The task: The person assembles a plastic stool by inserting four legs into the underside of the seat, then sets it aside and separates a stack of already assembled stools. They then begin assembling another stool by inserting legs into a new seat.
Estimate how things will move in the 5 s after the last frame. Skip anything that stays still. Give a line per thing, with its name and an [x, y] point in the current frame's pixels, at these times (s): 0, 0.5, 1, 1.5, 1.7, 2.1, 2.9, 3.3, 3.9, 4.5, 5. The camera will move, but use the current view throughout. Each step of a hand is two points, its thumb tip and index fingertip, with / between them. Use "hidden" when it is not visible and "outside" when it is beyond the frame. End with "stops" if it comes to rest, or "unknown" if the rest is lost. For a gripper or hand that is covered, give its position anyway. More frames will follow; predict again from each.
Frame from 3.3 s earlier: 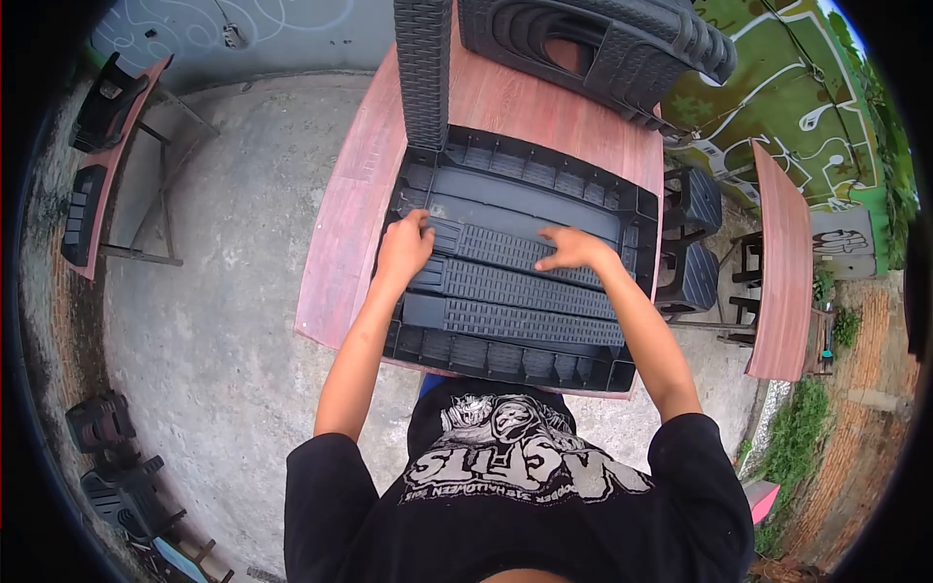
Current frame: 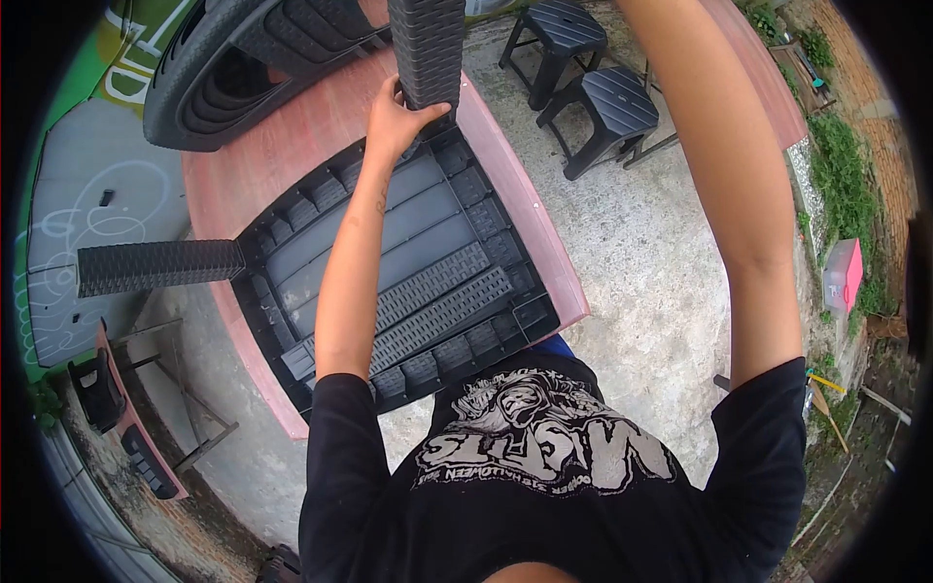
black woven plastic stool leg: hidden hidden [400, 41] [319, 278] stops
black woven plastic stool leg: [401, 303] [401, 303] [401, 303] [401, 303] [383, 301] [354, 286] [680, 381] [661, 403] [211, 390] [230, 466] [213, 468]

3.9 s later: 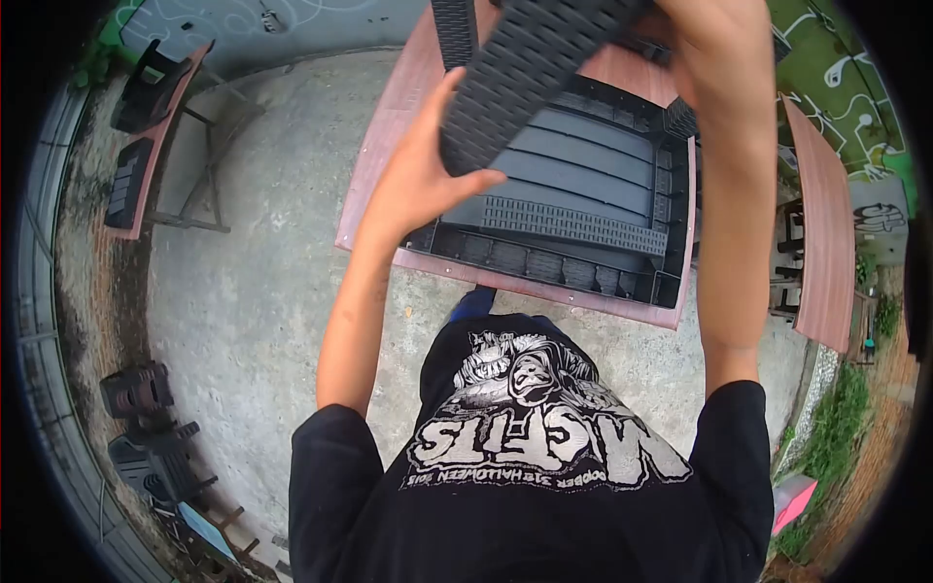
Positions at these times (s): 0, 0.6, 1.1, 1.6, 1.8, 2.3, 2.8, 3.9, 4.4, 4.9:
black woven plastic stool leg: [536, 58] [340, 166] [301, 157] [322, 175] [327, 166] [350, 166] hidden [761, 352] [762, 324] [744, 313]
left hand: [493, 173]/[464, 77] [419, 217]/[378, 181] [409, 227]/[369, 204] [417, 217]/[376, 196] [414, 214]/[375, 190] [424, 214]/[388, 194] unknown
right hand: outside [299, 119]/[344, 41] [248, 195]/[276, 104] [261, 172]/[298, 74] [265, 106]/[312, 48] [340, 135]/[364, 48] unknown

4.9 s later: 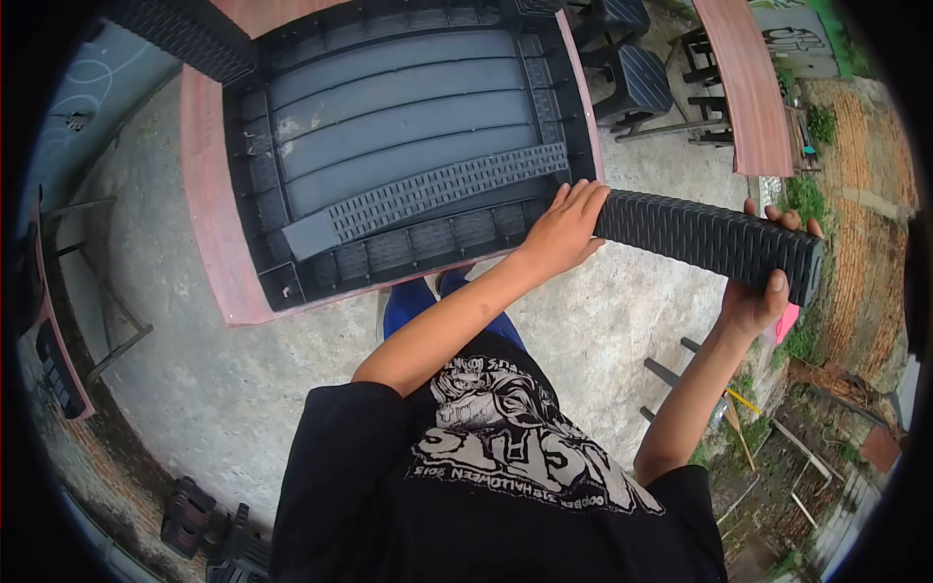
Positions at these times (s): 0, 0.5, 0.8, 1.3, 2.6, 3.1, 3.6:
black woven plastic stool leg: [426, 191] [425, 193] [423, 271] [282, 458] [166, 394] [190, 413] [192, 360]
left hand: [597, 240]/[601, 186] [460, 202]/[465, 155] [452, 278]/[440, 209] [324, 393]/[284, 381] [241, 360]/[215, 313] [253, 353]/[219, 307] [276, 342]/[256, 293]
right hand: [779, 279]/[809, 216] [558, 274]/[553, 247] [592, 280]/[601, 145] outside/[449, 578] [163, 497]/[133, 467] [185, 470]/[137, 419] [183, 480]/[137, 408]

